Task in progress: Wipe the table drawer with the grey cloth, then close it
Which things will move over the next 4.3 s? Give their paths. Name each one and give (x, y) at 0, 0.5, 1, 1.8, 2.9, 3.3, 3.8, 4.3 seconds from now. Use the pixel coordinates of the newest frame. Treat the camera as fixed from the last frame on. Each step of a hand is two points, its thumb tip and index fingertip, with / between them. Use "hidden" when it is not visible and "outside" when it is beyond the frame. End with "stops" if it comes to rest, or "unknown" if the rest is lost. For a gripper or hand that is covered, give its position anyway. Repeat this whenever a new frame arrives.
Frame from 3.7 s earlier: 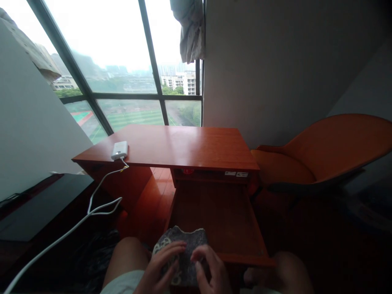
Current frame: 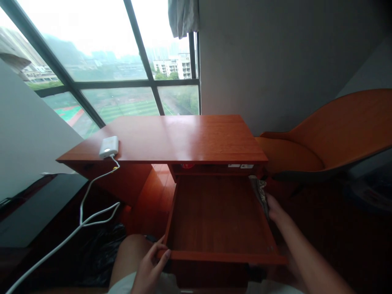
grey patterned cloth: (260, 194) (259, 197) (259, 200) (271, 232) (283, 231) (256, 220) (183, 218) (198, 218)
wooden table drawer: (220, 220) (217, 219) (218, 220) (216, 218) (217, 208) (216, 203) stops
left hand: (170, 251)/(169, 252) (168, 247)/(166, 248) (167, 248)/(166, 250) (168, 251)/(167, 245) (175, 228)/(173, 224) (175, 221)/(174, 214) (159, 219)/(167, 213) (163, 219)/(169, 212)

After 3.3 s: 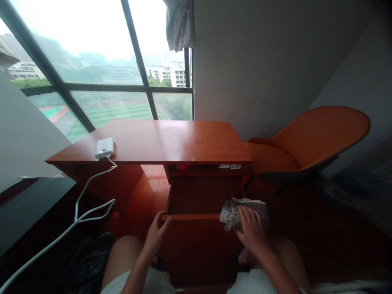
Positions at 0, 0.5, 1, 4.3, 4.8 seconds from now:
grey patterned cloth: (244, 214) (178, 215) (192, 215) hidden (262, 226)
left hand: (170, 219)/(168, 213) (154, 218)/(161, 213) (158, 217)/(163, 211) (164, 210)/(166, 205) (162, 211)/(165, 207)
right hand: (237, 225)/(236, 207) (166, 230)/(164, 211) (184, 229)/(182, 210) unknown

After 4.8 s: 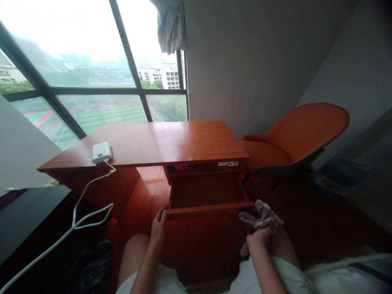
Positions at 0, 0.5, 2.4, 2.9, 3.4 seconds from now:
grey patterned cloth: (261, 217) (235, 215) hidden (200, 208) (188, 211)
right hand: (264, 213)/(258, 207) (240, 210)/(235, 208) unknown

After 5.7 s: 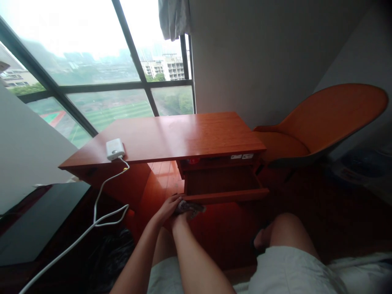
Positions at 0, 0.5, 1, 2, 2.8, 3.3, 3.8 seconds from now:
grey patterned cloth: (190, 209) (218, 206) (211, 203) (197, 197) (220, 200) (236, 201) (252, 201)
right hand: (184, 198)/(175, 192) (219, 195)/(212, 190) unknown

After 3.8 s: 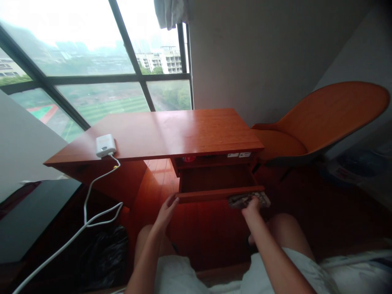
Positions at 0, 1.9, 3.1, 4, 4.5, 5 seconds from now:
grey patterned cloth: (249, 201) (251, 207) (231, 215) (235, 210) (234, 230) (241, 234)
wooden table drawer: (218, 183) (219, 167) stops
left hand: (178, 199)/(178, 193) (212, 204)/(212, 201) (234, 223)/(235, 212) (244, 229)/(237, 210) (225, 219)/(225, 213) (232, 226)/(229, 216)
right hand: (251, 191)/(248, 193) (262, 210)/(259, 206) (239, 218)/(234, 208) (240, 216)/(237, 203) (243, 209)/(241, 203) (243, 203)/(240, 204)

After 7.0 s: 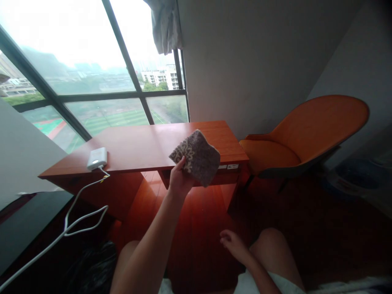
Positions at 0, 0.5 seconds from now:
left hand: (185, 156)/(191, 151) (185, 161)/(187, 163)

